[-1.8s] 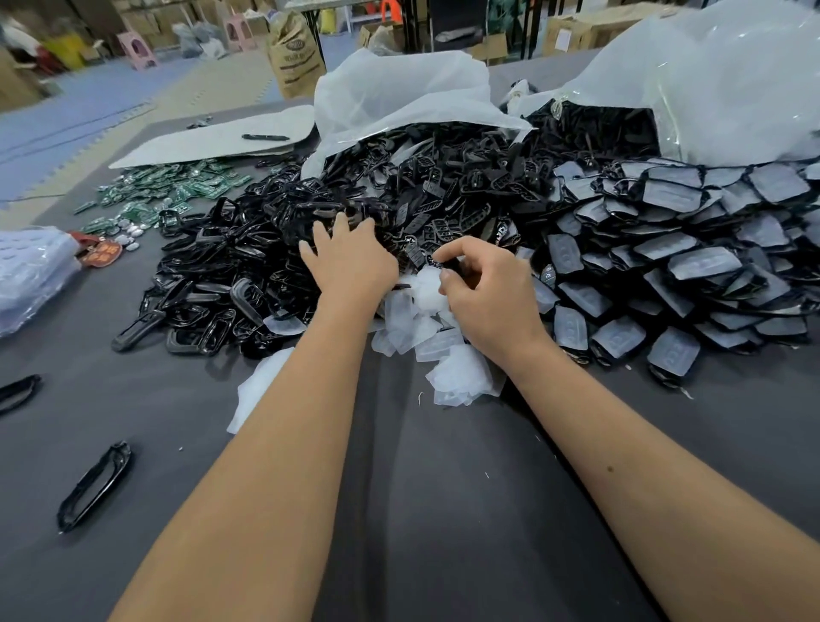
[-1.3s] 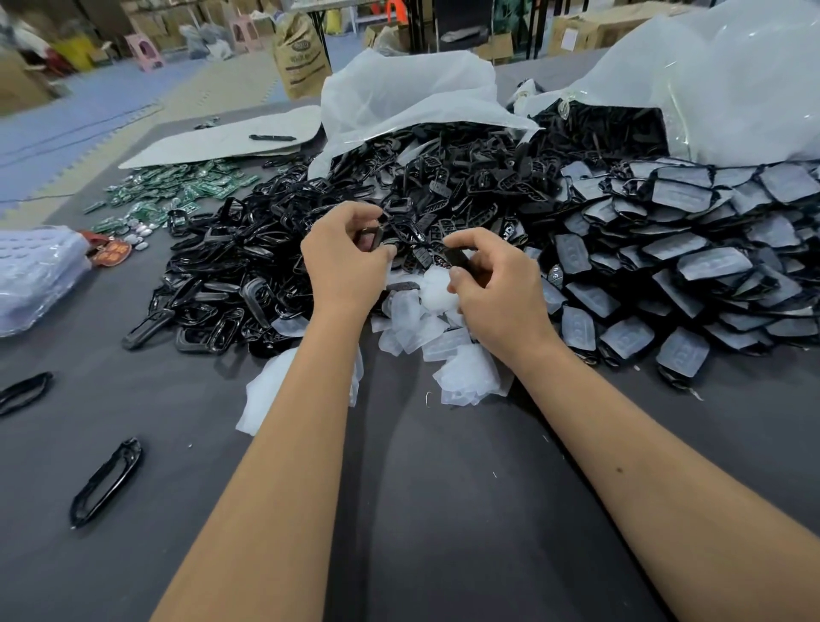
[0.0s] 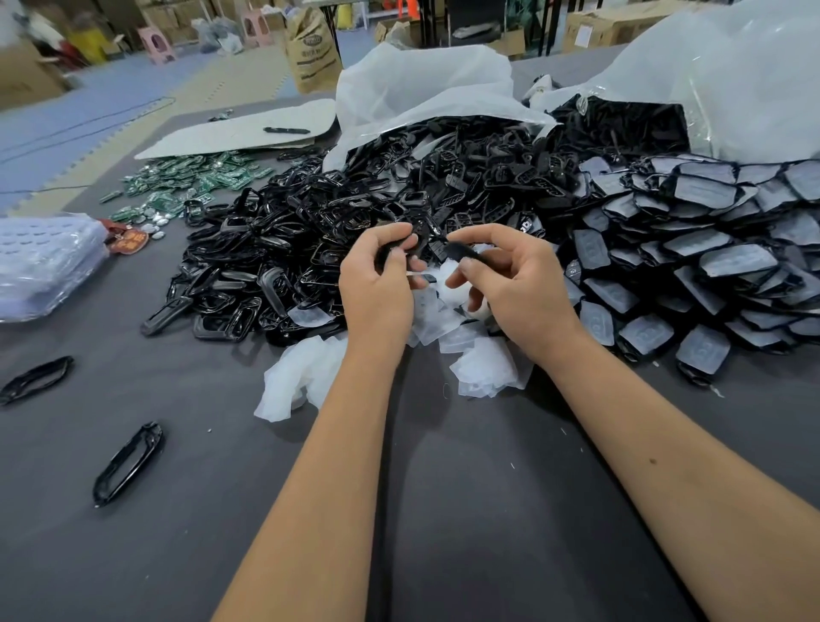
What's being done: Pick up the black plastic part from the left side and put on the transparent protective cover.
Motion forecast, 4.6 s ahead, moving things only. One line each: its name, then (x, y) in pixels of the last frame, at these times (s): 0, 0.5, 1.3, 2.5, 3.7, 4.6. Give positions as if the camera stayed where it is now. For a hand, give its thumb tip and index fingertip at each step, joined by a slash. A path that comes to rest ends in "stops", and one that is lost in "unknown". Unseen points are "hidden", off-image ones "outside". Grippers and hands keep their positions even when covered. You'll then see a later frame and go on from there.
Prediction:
black plastic key fob shell: (402, 249) (443, 258) (453, 262) (447, 266) (428, 254) (441, 263)
transparent protective cover: hidden hidden hidden hidden (467, 256) (451, 255)
left hand: (391, 255)/(407, 235) (407, 266)/(421, 254) (440, 266)/(439, 253) (438, 273)/(426, 263) (420, 267)/(424, 244) (450, 260)/(452, 247)
right hand: (468, 264)/(452, 242) (477, 254)/(464, 242) (476, 258)/(483, 254) (460, 265)/(466, 258) (461, 259)/(461, 237) (468, 250)/(472, 253)

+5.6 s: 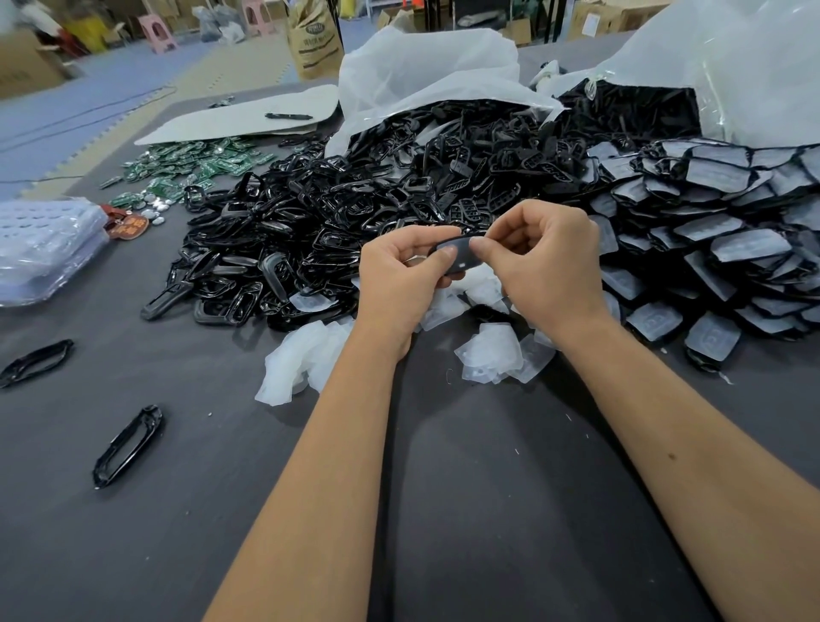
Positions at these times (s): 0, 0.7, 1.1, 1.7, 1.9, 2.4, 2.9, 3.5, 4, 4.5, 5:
black plastic key fob shell: (456, 253) (459, 250) (466, 250) (465, 254) (464, 256) (440, 250) (449, 225) (444, 224) (448, 225) (481, 284) (452, 345)
transparent protective cover: (457, 253) (460, 253) (468, 251) (465, 256) (464, 258) (438, 249) hidden hidden hidden hidden (452, 339)
left hand: (451, 254)/(459, 235) (444, 248)/(455, 233) (456, 249)/(462, 234) (457, 257)/(461, 237) (457, 262)/(461, 241) (419, 251)/(435, 243) (435, 235)/(443, 228) (431, 227)/(441, 225) (433, 226)/(438, 228) (456, 255)/(454, 248) (401, 235)/(409, 235)
right hand: (473, 236)/(491, 241) (473, 238)/(480, 245) (466, 246)/(471, 247) (482, 241)/(475, 249) (485, 243)/(475, 253) (443, 265)/(443, 246) (471, 228)/(460, 232) (466, 239)/(471, 226) (468, 247)/(471, 229) (493, 254)/(474, 259) (439, 290)/(452, 291)

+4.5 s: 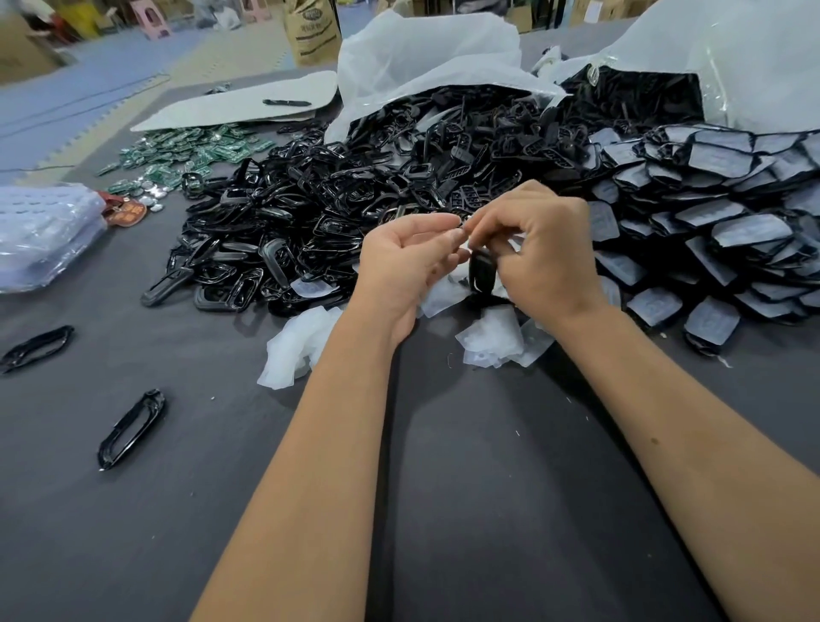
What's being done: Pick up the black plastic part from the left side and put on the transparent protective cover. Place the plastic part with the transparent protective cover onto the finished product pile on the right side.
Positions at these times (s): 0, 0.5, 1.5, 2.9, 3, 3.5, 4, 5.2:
black plastic key fob shell: (482, 269) (453, 329) (474, 227) (460, 223) (458, 224) (461, 228) (462, 233) (465, 237)
transparent protective cover: hidden (453, 324) (474, 227) (460, 222) (458, 223) (461, 228) (463, 235) (465, 239)
left hand: (457, 240)/(455, 234) (402, 220)/(410, 221) (460, 234)/(456, 229) (455, 221)/(438, 216) (451, 221)/(436, 219) (445, 220)/(438, 231) (448, 229)/(440, 213) (453, 240)/(459, 230)
right hand: (494, 239)/(475, 244) (440, 275)/(453, 276) (494, 210)/(488, 214) (480, 225)/(491, 230) (477, 224)/(490, 228) (475, 227)/(489, 226) (482, 235)/(487, 230) (480, 222)/(481, 230)

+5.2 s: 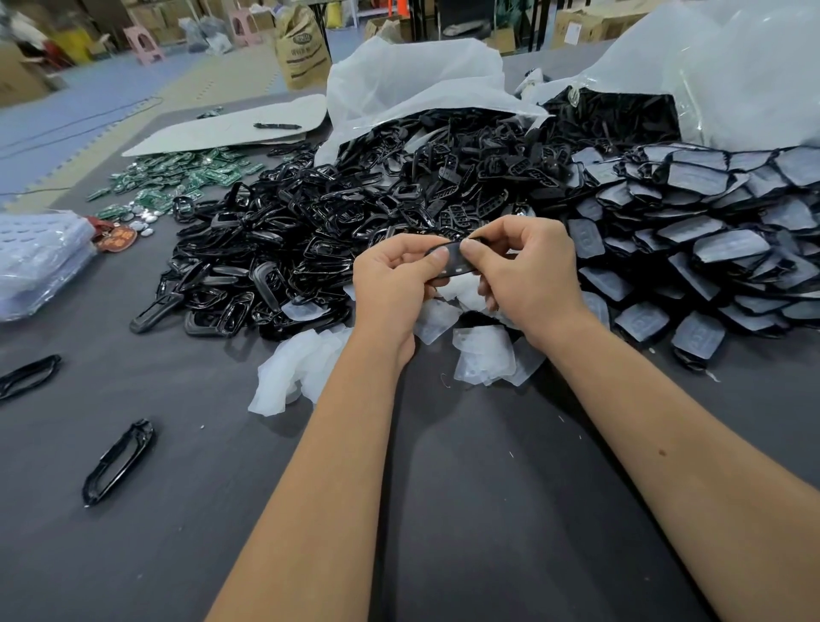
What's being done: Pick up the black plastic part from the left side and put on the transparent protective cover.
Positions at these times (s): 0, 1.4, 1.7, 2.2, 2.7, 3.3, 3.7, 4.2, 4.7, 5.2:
black plastic key fob shell: (454, 258) (450, 255) (430, 248) (438, 234) (433, 234) (433, 234) (441, 193) (442, 222) (448, 231) (626, 166)
transparent protective cover: (454, 259) (452, 257) (430, 250) hidden hidden hidden hidden hidden hidden hidden
left hand: (443, 260)/(447, 251) (437, 256)/(432, 239) (407, 232)/(420, 248) (423, 233)/(428, 234) (416, 229)/(424, 233) (417, 229)/(428, 249) (453, 256)/(453, 245) (431, 234)/(441, 233) (435, 240)/(451, 236) (591, 208)/(599, 155)
right hand: (468, 242)/(470, 251) (469, 249)/(453, 238) (453, 260)/(442, 247) (457, 247)/(437, 237) (450, 254)/(454, 230) (446, 255)/(457, 237) (462, 234)/(467, 212) (458, 253)/(461, 215) (464, 247)/(462, 223) (677, 172)/(646, 149)

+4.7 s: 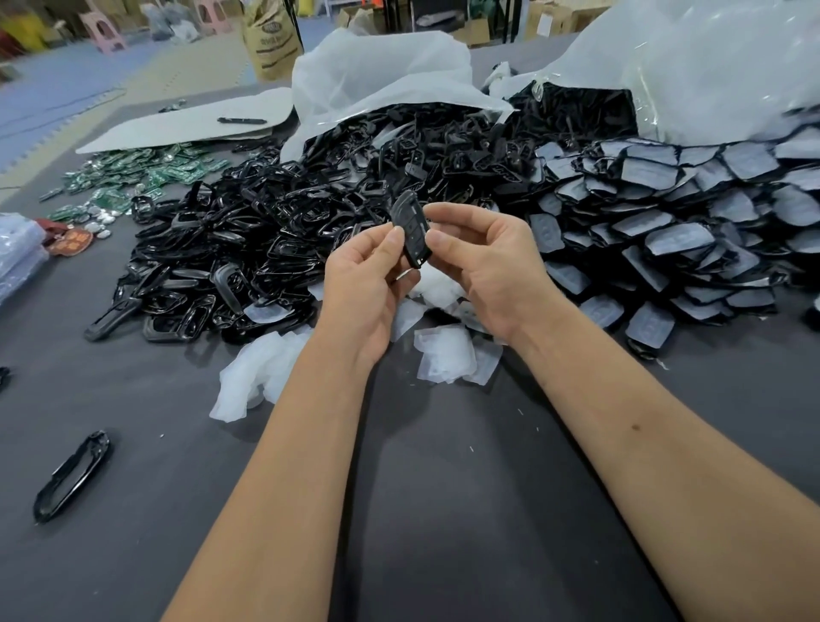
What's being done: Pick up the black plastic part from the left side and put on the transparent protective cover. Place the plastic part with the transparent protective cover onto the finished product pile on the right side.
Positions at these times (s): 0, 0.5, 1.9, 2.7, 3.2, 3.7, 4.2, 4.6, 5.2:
black plastic key fob shell: (411, 228) (582, 162) hidden hidden hidden hidden hidden hidden hidden
black plastic key fob shell: hidden hidden (370, 225) (336, 222) (334, 242) (393, 253) (409, 271) (403, 269) (413, 268)
black plastic button insert: hidden hidden (453, 195) (439, 244) (430, 241) (427, 253) (415, 268) (405, 270) hidden
left hand: (399, 238)/(415, 234) (550, 204)/(557, 151) (354, 238)/(361, 213) (356, 178)/(343, 236) (329, 239)/(344, 257) (372, 271)/(389, 237) (386, 270)/(411, 260) (381, 265)/(409, 258) (398, 268)/(411, 260)
right hand: (427, 244)/(425, 220) (629, 168)/(601, 145) (461, 201)/(445, 191) (437, 253)/(412, 218) (428, 257)/(426, 236) (436, 241)/(445, 240) (424, 259)/(437, 261) stops

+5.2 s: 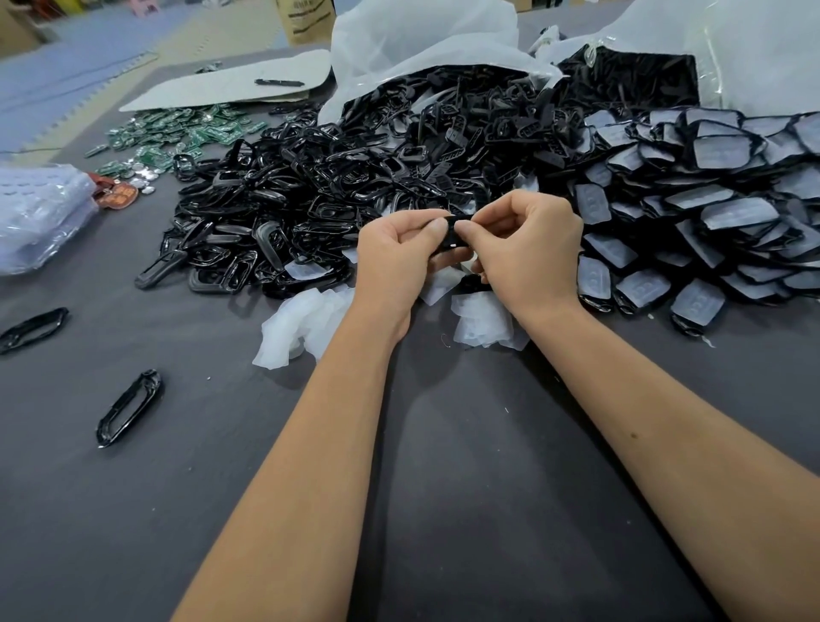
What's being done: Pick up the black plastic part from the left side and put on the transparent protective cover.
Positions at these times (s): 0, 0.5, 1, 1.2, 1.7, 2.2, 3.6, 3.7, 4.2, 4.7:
black plastic key fob shell: (451, 233) (453, 222) (448, 221) (411, 209) (390, 212) (411, 219) (437, 225) (435, 224) (414, 205) (393, 199)
transparent protective cover: hidden hidden hidden hidden hidden (438, 259) (465, 221) (463, 219) (461, 214) (473, 202)
left hand: (435, 233)/(449, 224) (436, 227)/(447, 217) (440, 232)/(445, 211) (405, 220)/(408, 199) (388, 222)/(387, 206) (405, 232)/(404, 216) (432, 233)/(436, 219) (430, 233)/(432, 219) (411, 220)/(409, 209) (392, 211)/(386, 196)
right hand: (460, 220)/(477, 228) (457, 229)/(466, 227) (457, 223)/(473, 222) (426, 269)/(450, 256) (431, 292)/(450, 281) (442, 256)/(448, 255) (469, 215)/(471, 220) (471, 215)/(471, 221) (473, 209)/(478, 216) (496, 196)/(500, 198)

